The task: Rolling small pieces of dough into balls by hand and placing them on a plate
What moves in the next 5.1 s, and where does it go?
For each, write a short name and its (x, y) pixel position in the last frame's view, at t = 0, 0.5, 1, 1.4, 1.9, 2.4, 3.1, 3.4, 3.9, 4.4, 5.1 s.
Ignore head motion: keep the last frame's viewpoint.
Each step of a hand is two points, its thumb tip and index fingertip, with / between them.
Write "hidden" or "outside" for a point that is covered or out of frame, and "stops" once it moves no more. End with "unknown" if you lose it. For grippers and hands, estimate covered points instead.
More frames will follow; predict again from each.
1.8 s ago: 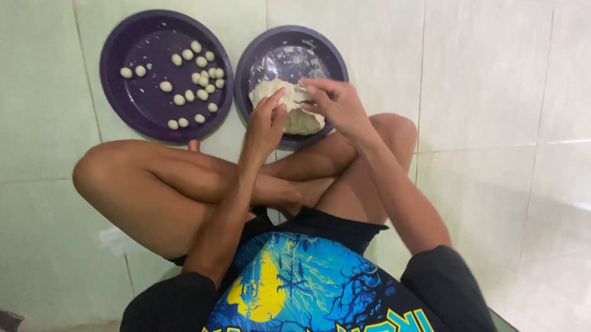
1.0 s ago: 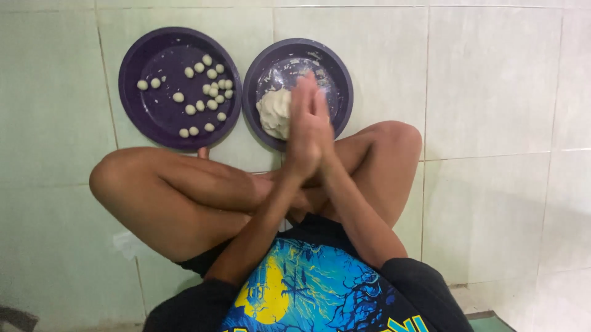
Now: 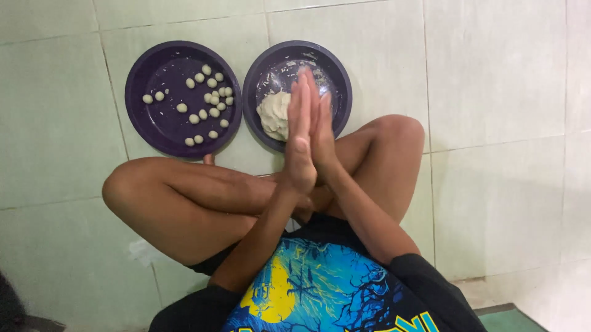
small dough ball: hidden (299, 140) hidden hidden hidden hidden hidden hidden (298, 149) (271, 121) (242, 92)
left hand: (300, 130)/(301, 80) (280, 121)/(280, 68) (284, 140)/(277, 91) (296, 119)/(285, 72) (301, 129)/(284, 83) (282, 138)/(263, 79) (294, 121)/(275, 77) (279, 124)/(267, 72) (273, 135)/(271, 69) (280, 125)/(269, 74) (274, 121)/(278, 122)
right hand: (326, 101)/(311, 72) (318, 110)/(306, 85) (315, 108)/(303, 81) (324, 102)/(312, 72) (325, 99)/(313, 67) (312, 120)/(301, 85) (325, 111)/(313, 72) (317, 111)/(301, 74) (322, 108)/(302, 77) (314, 109)/(287, 91) (261, 79)/(251, 75)

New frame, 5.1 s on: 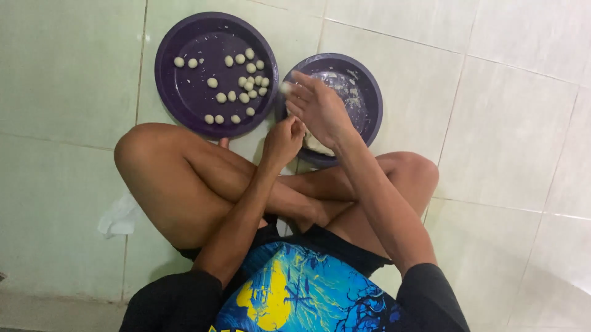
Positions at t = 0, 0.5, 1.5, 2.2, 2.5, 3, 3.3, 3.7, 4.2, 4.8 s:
small dough ball: (286, 88) (231, 50) stops
large lump of dough: (312, 138) (312, 138) (339, 119) (352, 118) (338, 115) stops
left hand: (301, 123)/(302, 126) (306, 126)/(308, 112) (320, 145)/(325, 123) (313, 133)/(321, 114) (295, 116)/(286, 92) (309, 117)/(298, 94) (330, 117)/(328, 88) (338, 116)/(329, 81) (328, 113)/(324, 80) (347, 118)/(332, 74)
right hand: (308, 81)/(295, 74) (350, 127)/(346, 116) (353, 145)/(347, 143) (345, 117)/(342, 111) (341, 108)/(327, 107) (337, 127)/(336, 91) (329, 128)/(330, 93) (349, 127)/(331, 104) (367, 118)/(334, 96) (366, 122)/(347, 104)

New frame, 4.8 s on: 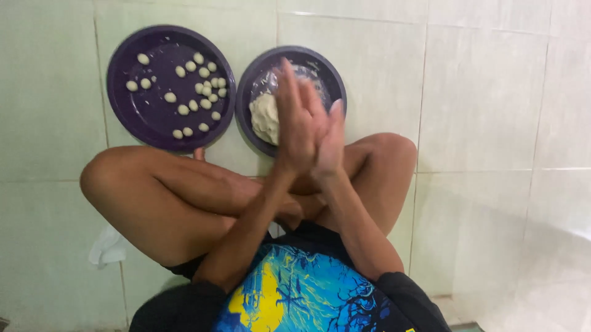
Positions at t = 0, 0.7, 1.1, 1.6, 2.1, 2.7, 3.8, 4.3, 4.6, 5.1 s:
small dough ball: hidden (308, 141) (303, 145) (300, 131) (310, 132) hidden hidden (308, 116) (307, 124) (308, 122)
large lump of dough: (268, 118) (268, 118) (268, 118) (268, 118) (268, 118) (298, 110) (280, 108) stops
smaller purple basin: (291, 102) (291, 102) (291, 102) (291, 102) (291, 102) (317, 97) (304, 100) stops
left hand: (309, 113)/(287, 69) (294, 131)/(283, 75) (289, 127)/(278, 77) (269, 102)/(273, 74) (268, 109)/(245, 99) (277, 123)/(268, 103) (327, 116)/(316, 71) (286, 110)/(297, 49) (306, 138)/(318, 77) (294, 115)/(299, 65)
right hand: (339, 110)/(318, 94) (326, 109)/(311, 89) (313, 116)/(303, 92) (308, 103)/(296, 98) (305, 107)/(302, 95) (316, 109)/(310, 100) (353, 94)/(325, 70) (346, 105)/(322, 72) (337, 118)/(315, 81) (325, 121)/(300, 90)

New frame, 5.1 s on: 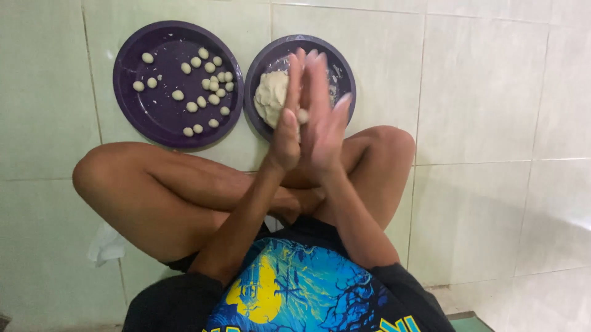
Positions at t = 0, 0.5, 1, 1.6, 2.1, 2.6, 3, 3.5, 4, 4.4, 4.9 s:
small dough ball: (303, 116) (298, 122) (300, 126) (293, 126) (303, 127) (302, 130) (304, 128) (298, 114) (293, 105) (290, 99) (154, 79)
left hand: (288, 110)/(292, 58) (289, 119)/(290, 61) (286, 112)/(282, 62) (278, 108)/(280, 53) (290, 119)/(292, 62) (293, 120)/(292, 65) (301, 129)/(300, 72) (284, 115)/(277, 62) (294, 107)/(275, 66) (257, 106)/(264, 106) (268, 112)/(275, 107)
right hand: (320, 115)/(295, 84) (311, 118)/(286, 87) (321, 103)/(304, 71) (318, 107)/(299, 82) (324, 100)/(302, 82) (324, 110)/(299, 96) (328, 99)/(302, 91) (321, 110)/(292, 104) (308, 105)/(281, 101) (305, 80)/(290, 82) (299, 69)/(284, 64)

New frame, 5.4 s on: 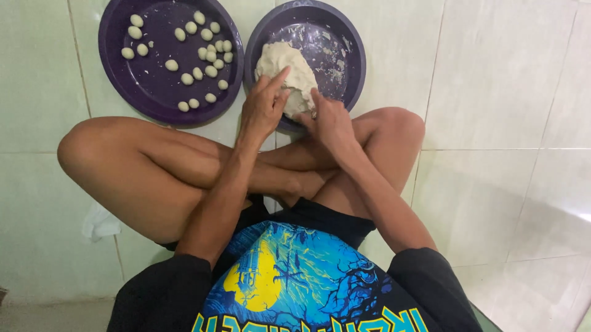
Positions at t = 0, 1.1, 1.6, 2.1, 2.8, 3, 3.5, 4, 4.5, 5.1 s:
small dough ball: hidden (326, 96) (318, 85) (300, 92) (300, 89) (301, 89) (303, 85) (305, 99) hidden hidden
left hand: (286, 89)/(288, 65) (288, 93)/(294, 76) (292, 90)/(291, 63) (301, 97)/(302, 79) (297, 94)/(301, 80) (299, 93)/(302, 80) (306, 99)/(299, 76) (299, 78)/(299, 51) (309, 94)/(310, 43) (304, 94)/(305, 18)
right hand: (305, 116)/(314, 91) (330, 93)/(328, 86) (316, 88)/(317, 73) (305, 92)/(305, 85) (308, 85)/(305, 87) (302, 89)/(304, 82) (305, 87)/(306, 78) (319, 87)/(316, 65) (327, 77)/(308, 63) (332, 74)/(318, 34)

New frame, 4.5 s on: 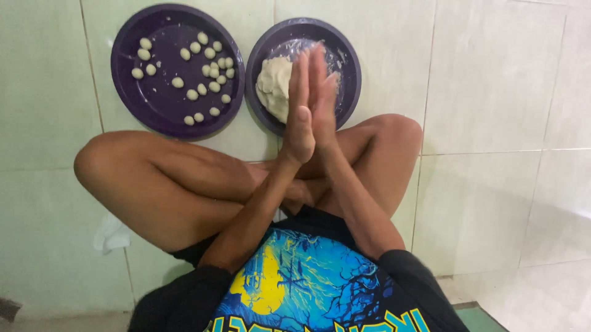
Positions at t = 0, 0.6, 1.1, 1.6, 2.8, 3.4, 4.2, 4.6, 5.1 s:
small dough ball: hidden hidden (318, 115) hidden hidden (298, 124) (306, 127) (309, 129) (302, 132)
left hand: (302, 107)/(302, 58) (295, 108)/(294, 36) (306, 113)/(302, 46) (287, 95)/(274, 30) (293, 108)/(279, 46) (279, 106)/(269, 46) (305, 123)/(291, 63) (298, 118)/(292, 55) (290, 108)/(281, 49)
right hand: (322, 88)/(304, 75) (324, 86)/(310, 49) (328, 88)/(319, 47) (318, 93)/(313, 45) (310, 99)/(309, 64) (309, 100)/(311, 63) (329, 84)/(321, 44) (337, 84)/(324, 41) (319, 93)/(309, 54)

